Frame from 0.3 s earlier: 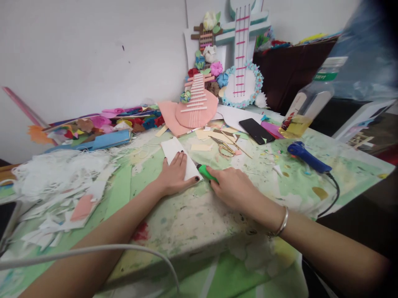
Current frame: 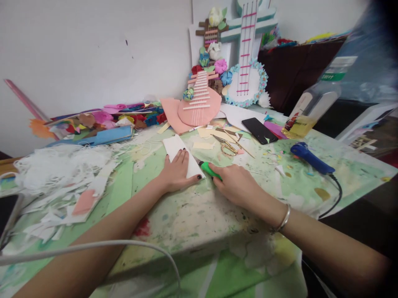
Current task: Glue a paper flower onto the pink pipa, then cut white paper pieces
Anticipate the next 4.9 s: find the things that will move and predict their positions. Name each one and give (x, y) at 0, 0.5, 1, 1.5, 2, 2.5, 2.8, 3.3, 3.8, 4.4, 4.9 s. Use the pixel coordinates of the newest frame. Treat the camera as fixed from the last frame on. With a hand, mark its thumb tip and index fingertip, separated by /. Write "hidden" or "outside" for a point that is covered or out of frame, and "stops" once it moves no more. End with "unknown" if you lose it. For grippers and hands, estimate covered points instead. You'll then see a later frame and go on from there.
green utility knife: (209, 171) (208, 169) (210, 170) (215, 166) (253, 163) (248, 161) (255, 163) stops
folded white paper: (182, 158) (182, 159) (181, 159) (182, 159) (182, 158) (181, 158) (180, 158) (181, 159) (182, 159) (181, 160) (159, 132)
right hand: (216, 176)/(210, 168) (216, 175)/(210, 168) (217, 175)/(212, 169) (222, 173)/(215, 166) (261, 171)/(253, 157) (246, 164)/(243, 155) (214, 163)/(208, 162) (195, 163)/(198, 164) (192, 164)/(198, 164) (194, 164)/(194, 167) (178, 163)/(174, 161)

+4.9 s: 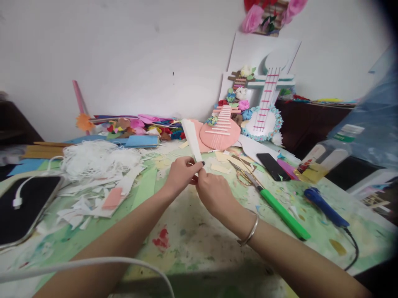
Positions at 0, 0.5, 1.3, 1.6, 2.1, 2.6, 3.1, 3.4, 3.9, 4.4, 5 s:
green utility knife: (270, 199) (270, 199) (270, 199) (270, 199) (270, 199) (270, 199) (273, 201) (280, 230) (271, 272) (269, 263) (259, 253)
folded white paper: (195, 152) (193, 149) (204, 180) (202, 183) (201, 180) (201, 183) stops
left hand: (205, 165)/(199, 170) (199, 164)/(198, 170) (201, 181)/(201, 181) (199, 184)/(193, 189) (209, 191)/(212, 193) (215, 197)/(212, 191) (214, 209)/(215, 191) (215, 218)/(216, 194) (210, 209)/(213, 194) (210, 207)/(213, 195) (216, 201)/(211, 195)
right hand: (205, 183)/(200, 179) (199, 183)/(199, 182) (215, 189)/(214, 187) (215, 191)/(212, 191) (215, 191)/(213, 192) (243, 200)/(236, 192) (280, 212)/(279, 208) (294, 251)/(286, 239) outside/(277, 269) (289, 290)/(271, 257) (275, 276)/(262, 248)

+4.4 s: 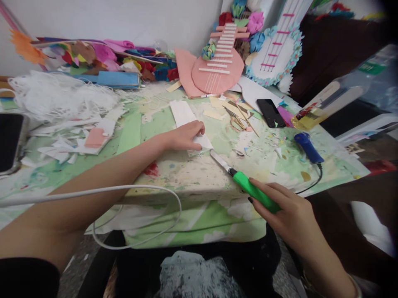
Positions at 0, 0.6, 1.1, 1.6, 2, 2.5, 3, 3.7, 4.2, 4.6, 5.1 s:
green utility knife: (246, 184) (238, 178) (224, 166) (225, 164) (229, 166) (231, 165) (228, 162) (227, 160) (222, 153) stops
left hand: (199, 147)/(203, 137) (205, 142)/(201, 137) (203, 131)/(201, 135) (204, 134)/(198, 122) (203, 134)/(195, 121) unknown
right hand: (257, 198)/(249, 180) (248, 192)/(242, 175) (231, 179)/(227, 162) (231, 178)/(228, 162) (237, 179)/(232, 164) (238, 177)/(232, 162) (235, 172)/(229, 158) (232, 169)/(227, 155) (230, 164)/(225, 152) stops

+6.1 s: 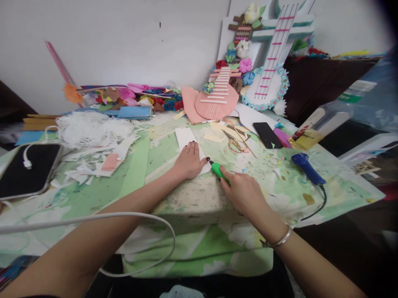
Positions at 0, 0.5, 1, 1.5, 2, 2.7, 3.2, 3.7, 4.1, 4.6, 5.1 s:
green utility knife: (219, 171) (220, 170) (218, 168) (216, 164) (217, 165) (218, 163) (254, 154) (250, 155) stops
narrow white paper strip: hidden hidden hidden hidden hidden hidden hidden hidden hidden (169, 164) (177, 151)
right hand: (225, 180)/(221, 168) (225, 178)/(221, 168) (222, 175)/(220, 165) (222, 172)/(218, 164) (222, 170)/(219, 162) (224, 169)/(220, 161) (257, 161)/(256, 145) (227, 158)/(219, 153) (209, 160)/(202, 160) (206, 159)/(206, 166) (206, 159)/(208, 167)

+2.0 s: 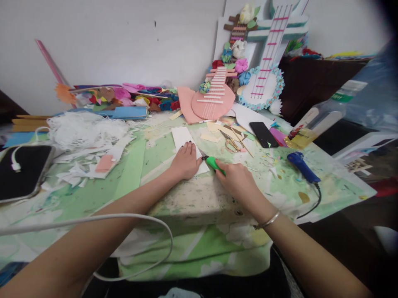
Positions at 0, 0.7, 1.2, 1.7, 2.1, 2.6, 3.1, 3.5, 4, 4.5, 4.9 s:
green utility knife: (214, 165) (215, 162) (250, 154) (247, 154) stops
narrow white paper strip: hidden hidden hidden hidden hidden (165, 165) (173, 151) stops
left hand: (202, 157)/(194, 144) (201, 157)/(194, 144) (202, 158)/(194, 147) (203, 158)/(195, 147) (197, 158)/(194, 149) (167, 151)/(179, 148) (185, 170)/(194, 157) (193, 181)/(193, 166) (192, 176)/(192, 169) (189, 166)/(187, 169) (196, 174)/(188, 169)
right hand: (219, 170)/(215, 162) (221, 169)/(216, 160) (253, 160)/(252, 145) (223, 157)/(215, 153) (206, 160)/(198, 160) (202, 159)/(203, 166) (203, 159)/(204, 167) (205, 159)/(203, 166) (204, 170)/(204, 166) (207, 168)/(207, 169) (205, 166)/(204, 169)

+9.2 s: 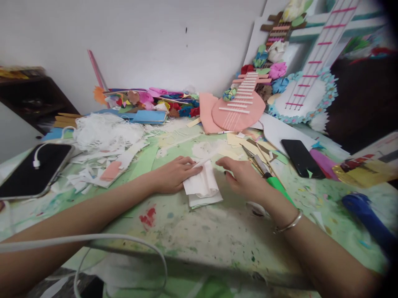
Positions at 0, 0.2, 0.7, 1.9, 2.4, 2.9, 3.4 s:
green utility knife: (276, 185) (276, 185) (276, 185) (276, 185) (274, 185) (280, 187) (262, 231)
left hand: (190, 181)/(205, 170) (190, 180)/(203, 172) (186, 177)/(200, 170) (198, 197)/(201, 193) (181, 198)/(202, 196) (201, 199)/(211, 186) (197, 186)/(206, 184)
right hand: (228, 176)/(216, 167) (213, 177)/(200, 168) (209, 177)/(198, 173) (216, 183)/(204, 174) (270, 185)/(284, 179) (277, 192)/(283, 192) (268, 243)/(260, 228)

